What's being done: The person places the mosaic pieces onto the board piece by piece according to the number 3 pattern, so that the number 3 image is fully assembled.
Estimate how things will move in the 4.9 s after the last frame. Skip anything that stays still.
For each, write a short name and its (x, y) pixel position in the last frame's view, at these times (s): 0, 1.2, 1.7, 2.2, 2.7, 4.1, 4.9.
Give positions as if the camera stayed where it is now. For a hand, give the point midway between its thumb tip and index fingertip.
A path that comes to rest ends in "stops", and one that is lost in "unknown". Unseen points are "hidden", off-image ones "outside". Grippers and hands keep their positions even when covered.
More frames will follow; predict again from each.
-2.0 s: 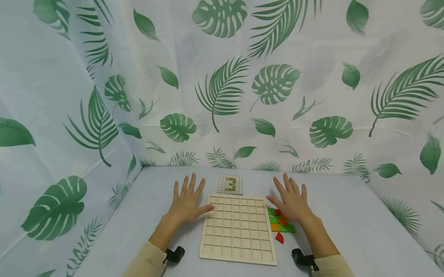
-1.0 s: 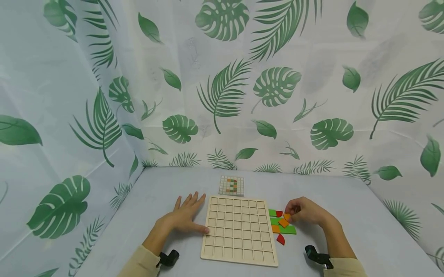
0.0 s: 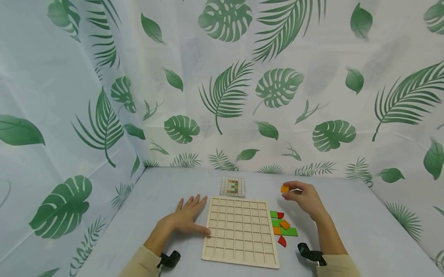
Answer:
orange square tile: (284, 189) (241, 184) (234, 196) (230, 203) (231, 206) stops
left hand: (216, 212) (216, 218) (216, 222) unknown
right hand: (289, 188) (248, 185) (241, 197) (237, 203) (238, 206) (237, 209) (238, 202)

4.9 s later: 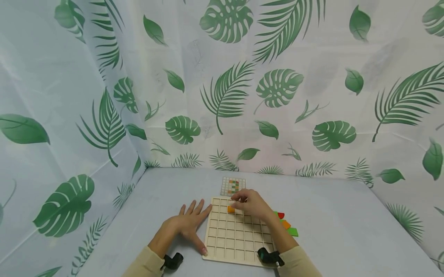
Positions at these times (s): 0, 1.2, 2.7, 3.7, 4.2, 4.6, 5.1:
green square tile: (275, 214) (275, 214) (275, 214) (274, 213) (273, 209) (272, 199) (267, 193)
right hand: (239, 202) (265, 195) (278, 207) (279, 213) (279, 210) (278, 196) (271, 194)

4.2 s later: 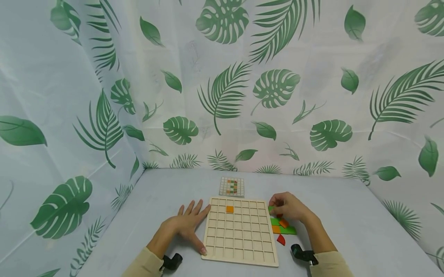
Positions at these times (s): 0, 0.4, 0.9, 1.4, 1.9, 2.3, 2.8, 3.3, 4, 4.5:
green square tile: (271, 209) (270, 198) (265, 192) (252, 186) (240, 187) (238, 194) (236, 202) (237, 205) (238, 209) (238, 209)
right hand: (277, 209) (276, 195) (269, 193) (258, 187) (247, 187) (244, 195) (244, 202) (244, 206) (244, 209) (244, 210)

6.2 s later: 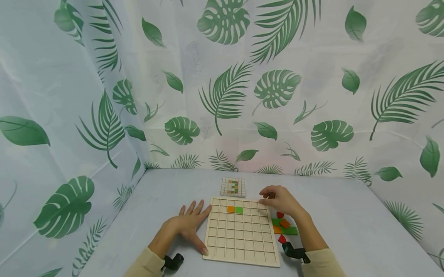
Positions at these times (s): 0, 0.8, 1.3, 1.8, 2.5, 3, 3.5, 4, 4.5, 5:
red quarter-circle tile: (280, 215) (280, 215) (281, 216) (278, 212) (276, 207) (272, 200) (269, 196) (253, 193) (241, 192) (243, 197)
right hand: (267, 198) (279, 205) (286, 213) (283, 211) (281, 209) (277, 197) (274, 196) (259, 194) (247, 192) (249, 196)

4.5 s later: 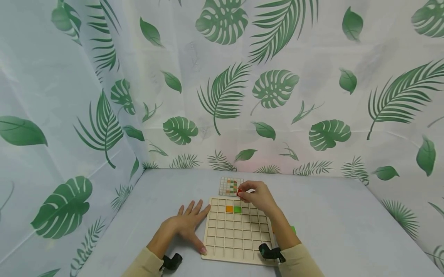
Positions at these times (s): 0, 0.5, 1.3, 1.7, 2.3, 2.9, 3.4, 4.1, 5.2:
red quarter-circle tile: (239, 192) (241, 197) (245, 207) (245, 209) stops
right hand: (246, 192) (248, 196) (251, 204) (251, 205) (251, 209) (250, 211) (252, 204) (264, 202) (278, 219)

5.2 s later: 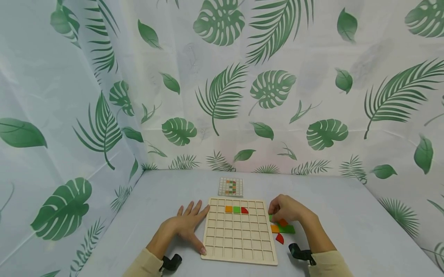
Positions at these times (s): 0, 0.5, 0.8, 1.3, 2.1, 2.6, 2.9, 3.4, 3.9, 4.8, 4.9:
green square tile: (272, 218) (272, 217) (268, 209) (261, 204) (248, 206) (245, 211) (246, 217) stops
right hand: (277, 218) (277, 216) (275, 207) (267, 201) (254, 203) (251, 209) (251, 214) (251, 215) (252, 216) (253, 211) (254, 208)

